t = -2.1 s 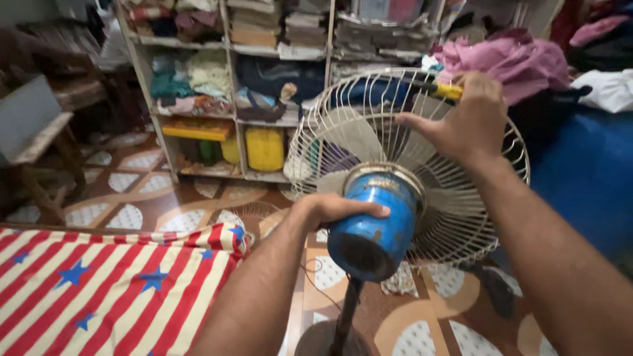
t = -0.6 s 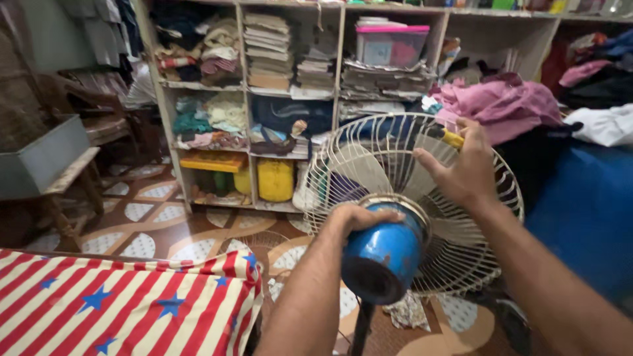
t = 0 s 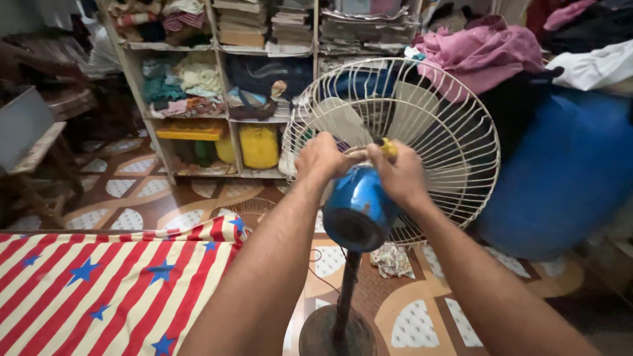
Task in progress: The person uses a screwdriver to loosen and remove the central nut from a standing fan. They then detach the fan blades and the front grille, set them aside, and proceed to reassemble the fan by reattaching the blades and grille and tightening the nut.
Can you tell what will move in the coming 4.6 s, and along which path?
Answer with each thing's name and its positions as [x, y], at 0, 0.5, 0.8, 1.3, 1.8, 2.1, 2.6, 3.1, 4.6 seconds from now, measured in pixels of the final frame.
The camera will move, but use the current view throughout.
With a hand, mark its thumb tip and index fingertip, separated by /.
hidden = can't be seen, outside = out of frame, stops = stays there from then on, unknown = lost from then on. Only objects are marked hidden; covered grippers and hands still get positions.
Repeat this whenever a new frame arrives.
yellow-handled screwdriver: [389, 147] [392, 142] [391, 149] [383, 147] [372, 138] [370, 136] [364, 131] [360, 142] [360, 143]
left hand: [364, 156]/[329, 152] [339, 157]/[338, 158] [353, 147]/[350, 148] [351, 147]/[344, 153] [357, 151]/[348, 159] stops
right hand: [371, 147]/[380, 158] [376, 144]/[378, 158] [372, 156]/[377, 156] [365, 156]/[384, 162] [366, 147]/[379, 156] [366, 144]/[379, 153] [359, 139]/[373, 148] [357, 145]/[369, 147] [359, 146]/[369, 147]

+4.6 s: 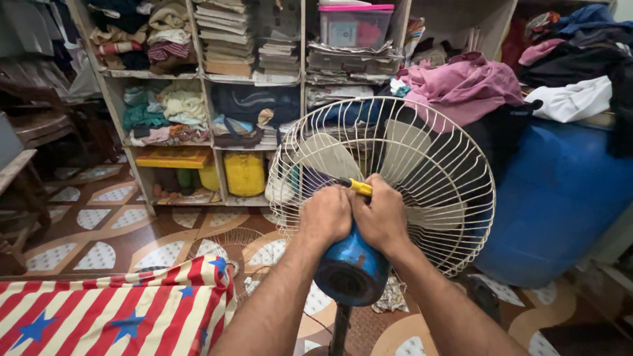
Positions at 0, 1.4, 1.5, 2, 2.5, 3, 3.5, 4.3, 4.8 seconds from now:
yellow-handled screwdriver: [353, 185] [386, 159] [390, 159] [388, 174] [385, 174] [362, 183] [339, 197] [331, 205] [333, 202]
left hand: [347, 190]/[341, 198] [355, 189]/[352, 190] [357, 190]/[353, 189] [381, 250]/[340, 245] [374, 246]/[329, 244] [373, 250]/[346, 242] [376, 251]/[363, 226] [377, 250]/[367, 210] [376, 250]/[364, 214]
right hand: [352, 189]/[363, 189] [361, 182]/[375, 190] [361, 184]/[379, 190] [363, 193]/[376, 196] [362, 193]/[377, 198] [348, 205]/[348, 202] [348, 209]/[339, 200] [344, 208]/[340, 199] [345, 203]/[344, 194]

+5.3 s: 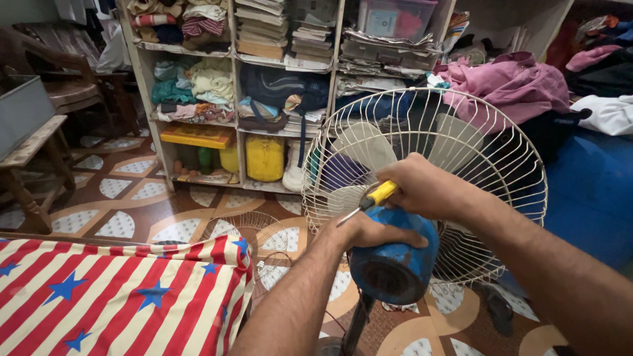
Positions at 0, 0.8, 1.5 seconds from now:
yellow-handled screwdriver: [375, 197] [366, 185] [352, 203]
left hand: [421, 250]/[404, 209] [420, 248]/[391, 231] [421, 250]/[401, 221]

